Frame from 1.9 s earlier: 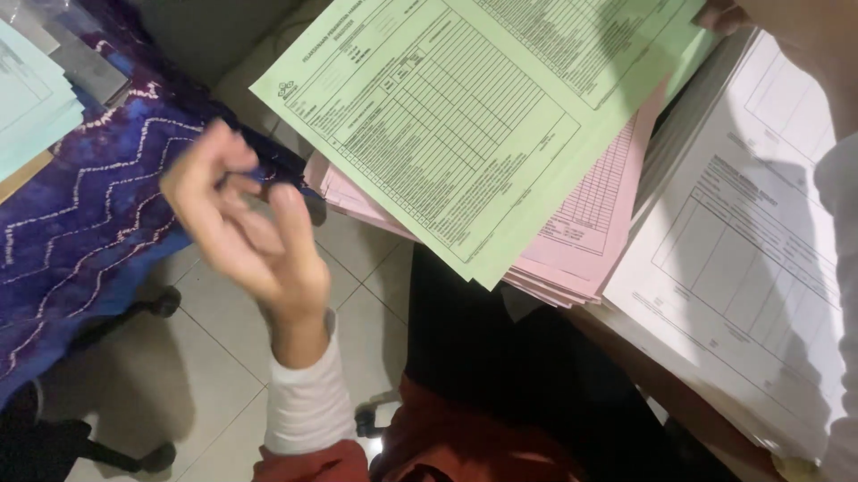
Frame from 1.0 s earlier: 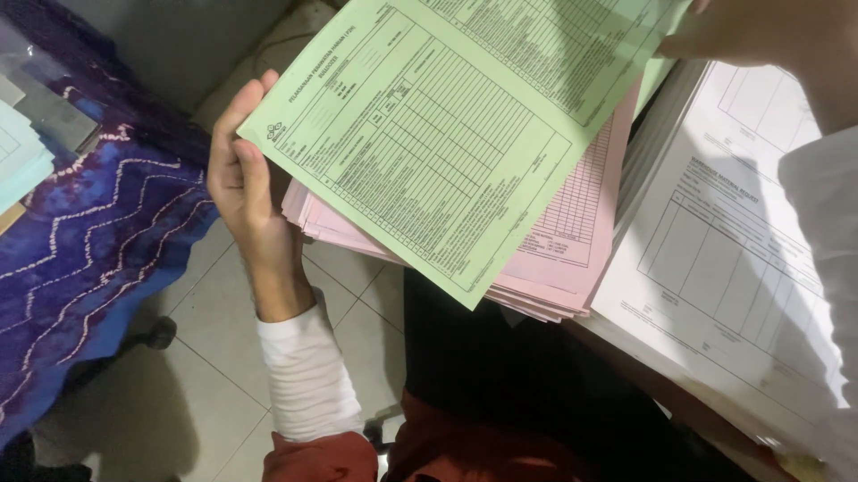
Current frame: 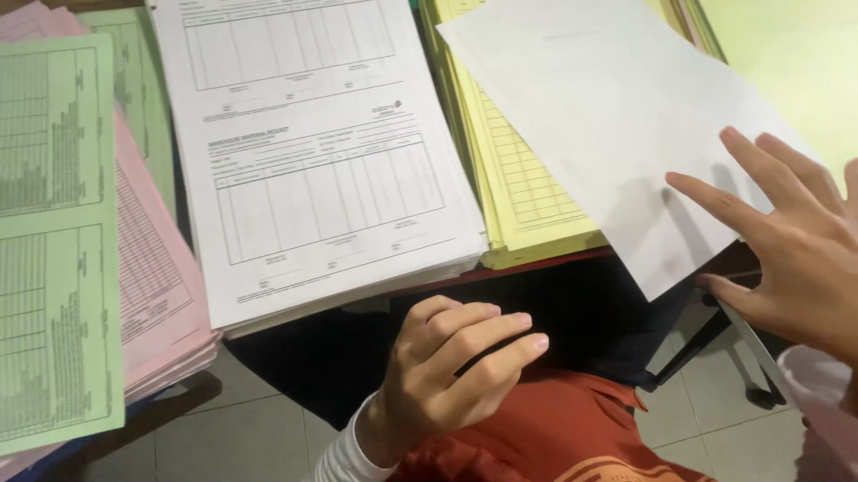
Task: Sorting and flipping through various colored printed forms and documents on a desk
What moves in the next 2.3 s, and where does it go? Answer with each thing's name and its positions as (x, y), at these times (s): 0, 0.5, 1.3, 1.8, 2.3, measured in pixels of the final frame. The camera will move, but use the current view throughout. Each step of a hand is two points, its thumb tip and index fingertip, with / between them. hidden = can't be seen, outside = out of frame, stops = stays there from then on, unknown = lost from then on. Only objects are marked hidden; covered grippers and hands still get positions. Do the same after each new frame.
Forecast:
white lined table form: (623, 107) (701, 149) (533, 200) (535, 202) (450, 202)
left hand: (529, 334)/(538, 341) (627, 283)/(642, 262) (414, 281)/(252, 231) (389, 326)/(397, 296) (482, 336)/(472, 336)
right hand: (703, 283)/(675, 179) (840, 217)/(852, 236) (724, 238)/(736, 207) (692, 251)/(704, 202) (585, 363)/(624, 253)

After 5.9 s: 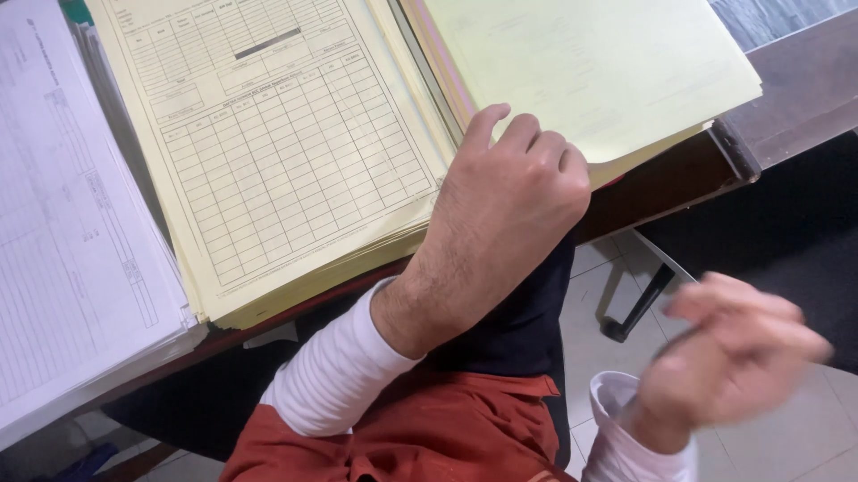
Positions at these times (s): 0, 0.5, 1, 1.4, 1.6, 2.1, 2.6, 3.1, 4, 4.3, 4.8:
yellow four-slip form: (583, 54) (579, 43) (509, 34) (425, 212) (406, 233) (147, 254) (233, 135) (202, 115) (232, 99) (240, 92) (249, 101)
left hand: (544, 153)/(539, 197) (546, 155)/(553, 188) (558, 152)/(569, 139) (380, 448)/(399, 438) (371, 461)/(393, 453) (103, 467)/outside (131, 375)/(128, 379) (172, 342)/(155, 335) (275, 276)/(164, 237) (277, 290)/(248, 244) (296, 296)/(269, 250)
right hand: (743, 328)/(721, 343) (529, 247)/(571, 231) (612, 225)/(609, 252) (547, 358)/(560, 331) (496, 332)/(550, 266) (282, 376)/(77, 403) (345, 290)/(235, 243) (370, 270)/(264, 227) (268, 226)/(261, 222) (277, 221)/(279, 224) (373, 227)/(377, 234)

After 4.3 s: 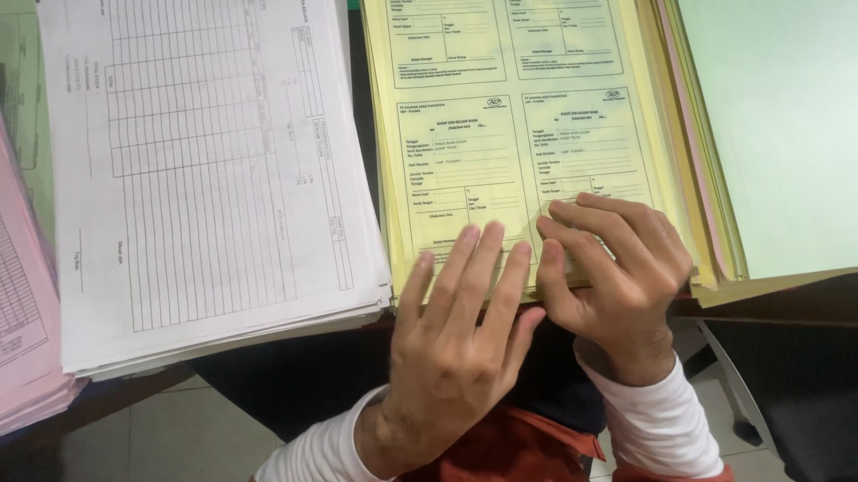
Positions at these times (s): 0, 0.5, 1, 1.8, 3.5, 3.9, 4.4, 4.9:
green checklist form: (784, 114) (784, 114) outside outside (853, 155) (590, 165) (227, 290) outside
left hand: (536, 297)/(524, 244) (539, 307)/(518, 252) (546, 311)/(517, 257) (546, 312)/(523, 260) (558, 320)/(518, 264) (515, 394)/(482, 433) (210, 439)/(171, 412) outside
right hand: (554, 230)/(543, 230) (616, 260)/(615, 267) (786, 228)/(824, 199) (850, 260)/(828, 255) outside (765, 308)/(774, 256) (490, 335)/(511, 264) (263, 341)/(240, 225)

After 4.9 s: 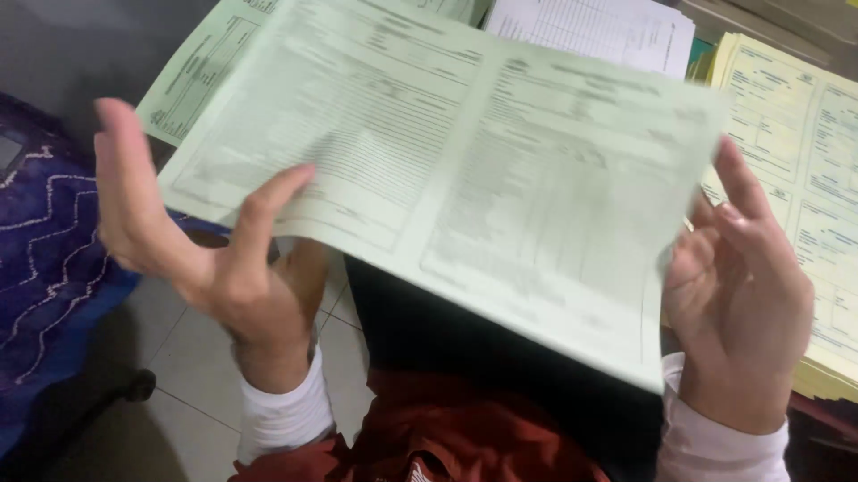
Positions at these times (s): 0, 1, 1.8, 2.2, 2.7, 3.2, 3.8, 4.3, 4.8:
green checklist form: (463, 167) (342, 114) (363, 108) (363, 100) (348, 97) (342, 84) (344, 91) (298, 70) (298, 70)
left hand: (328, 159)/(301, 171) (236, 208)/(256, 213) (218, 193)/(161, 145) (185, 145)/(109, 91) (139, 133)/(106, 104) (129, 139)/(105, 101) (90, 163)/(76, 131) (452, 293)/(439, 276) (729, 381)/(764, 342)
right hand: (706, 226)/(706, 155) (450, 151)/(417, 106) (456, 41)/(420, 14) (452, 56)/outside (453, 44)/outside (451, 18)/outside outside (602, 284)/(522, 225) outside

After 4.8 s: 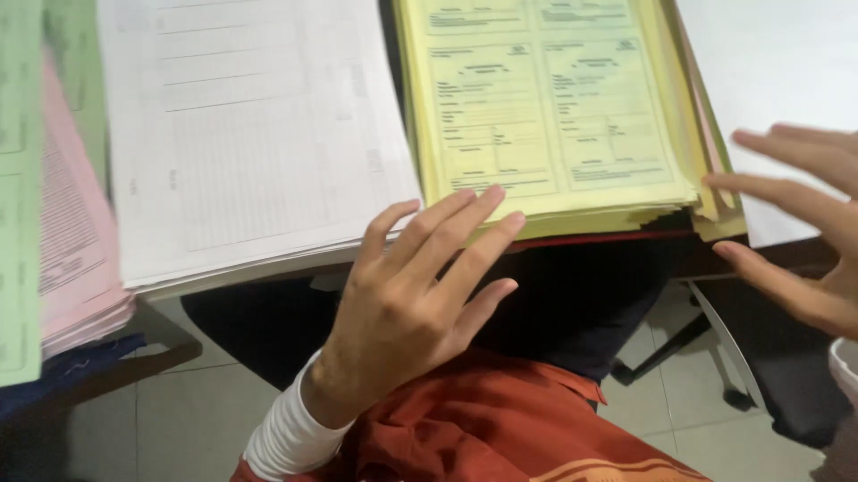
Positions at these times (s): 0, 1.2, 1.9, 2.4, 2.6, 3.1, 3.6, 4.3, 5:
white warehouse request form: (784, 80) (777, 71) (435, 166) (265, 103) (250, 65) (267, 61) (252, 80) stops
yellow checklist form: hidden hidden hidden hidden hidden hidden (767, 42) outside (822, 66)
left hand: (516, 271)/(516, 220) (586, 285)/(585, 229) (343, 292)/(323, 236) (131, 233)/(71, 173) (175, 235)/(76, 167) (238, 258)/(190, 235) (247, 268)/(206, 243) (659, 269)/(652, 242) (705, 244)/(759, 221)
right hand: (726, 254)/(713, 176) outside (541, 340)/(636, 280) (373, 242)/(355, 252) (365, 206)/(340, 215) (391, 199)/(335, 206) (764, 143)/(791, 96) outside outside

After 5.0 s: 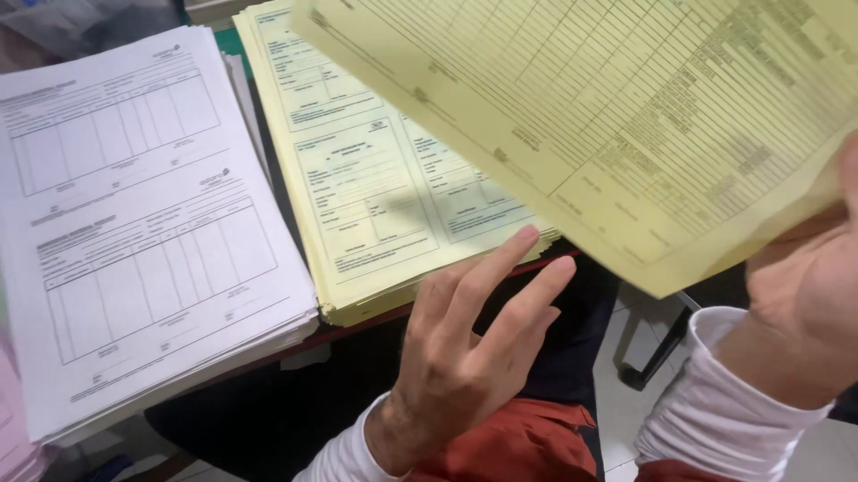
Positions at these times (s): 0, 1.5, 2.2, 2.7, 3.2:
yellow checklist form: (630, 94) (367, 133) (380, 128) stops
pale green sheet: (529, 104) (529, 104) (529, 104) (645, 79) (679, 86)
left hand: (545, 286)/(564, 265) (282, 271)/(302, 237) (356, 289)/(343, 271) (359, 283)/(348, 277) (359, 295)/(344, 280)
right hand: outside (408, 275)/(393, 275) (603, 186)/(608, 156) (627, 164)/(650, 129) (760, 136)/(772, 130)

